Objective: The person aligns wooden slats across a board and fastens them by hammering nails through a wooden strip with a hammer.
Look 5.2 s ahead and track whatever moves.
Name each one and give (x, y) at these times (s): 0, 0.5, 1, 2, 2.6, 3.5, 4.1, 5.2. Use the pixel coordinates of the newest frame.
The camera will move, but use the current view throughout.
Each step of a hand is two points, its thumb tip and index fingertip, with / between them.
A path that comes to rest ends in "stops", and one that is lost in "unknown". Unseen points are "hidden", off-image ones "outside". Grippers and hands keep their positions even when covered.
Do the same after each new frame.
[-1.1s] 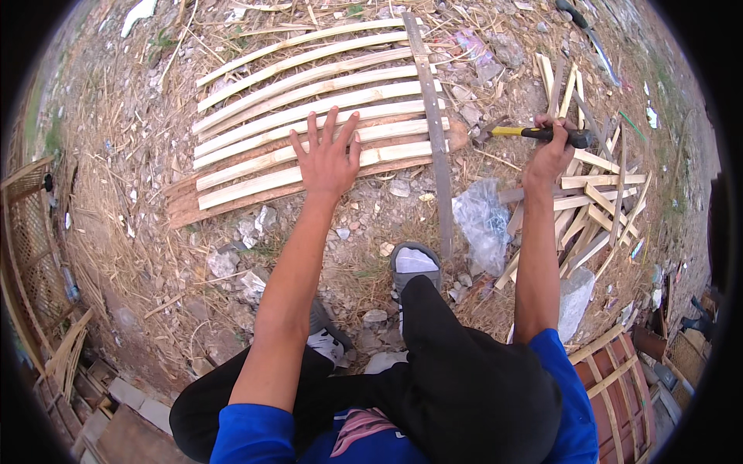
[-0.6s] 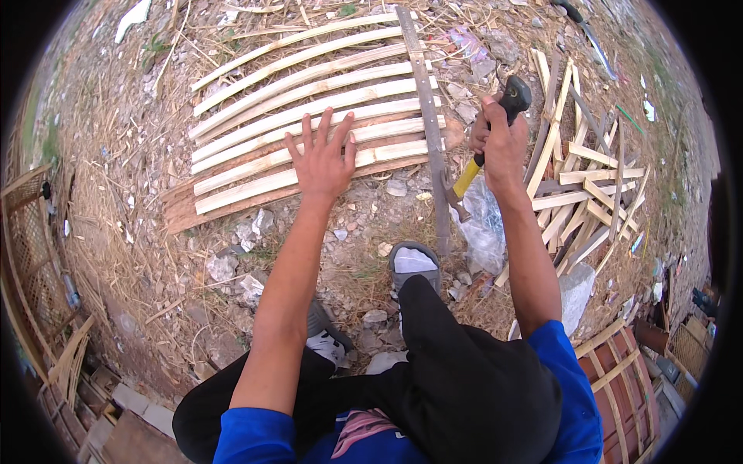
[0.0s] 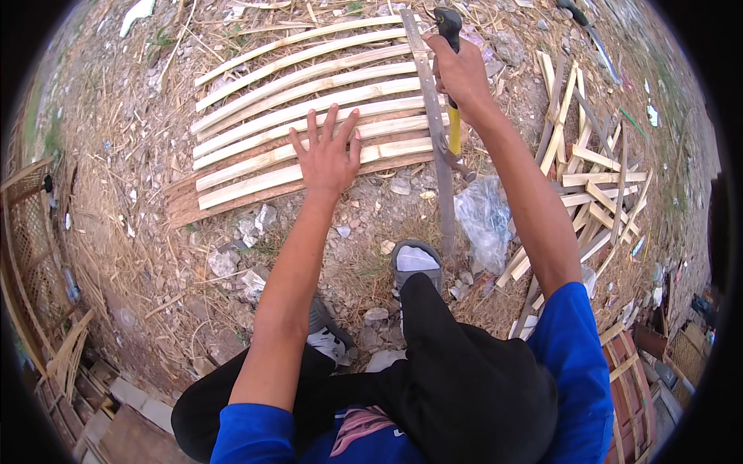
claw hammer with yellow and black handle: (453, 107) (426, 80) (487, 53) (469, 74) (478, 178) (520, 286) (587, 197) (548, 165)
left hand: (358, 136)/(358, 112) (358, 122)/(358, 99) (356, 109)/(356, 76) (342, 109)/(342, 83) (342, 138)/(342, 111) (402, 159)/(403, 131) (409, 143)/(410, 114) (436, 144)/(433, 118)
right hand: (433, 40)/(438, 62) (370, 22)/(391, 45) outside (507, 14)/(501, 41) (523, 152)/(512, 178) (551, 294)/(540, 303) (631, 193)/(619, 214) (500, 278)/(504, 268)

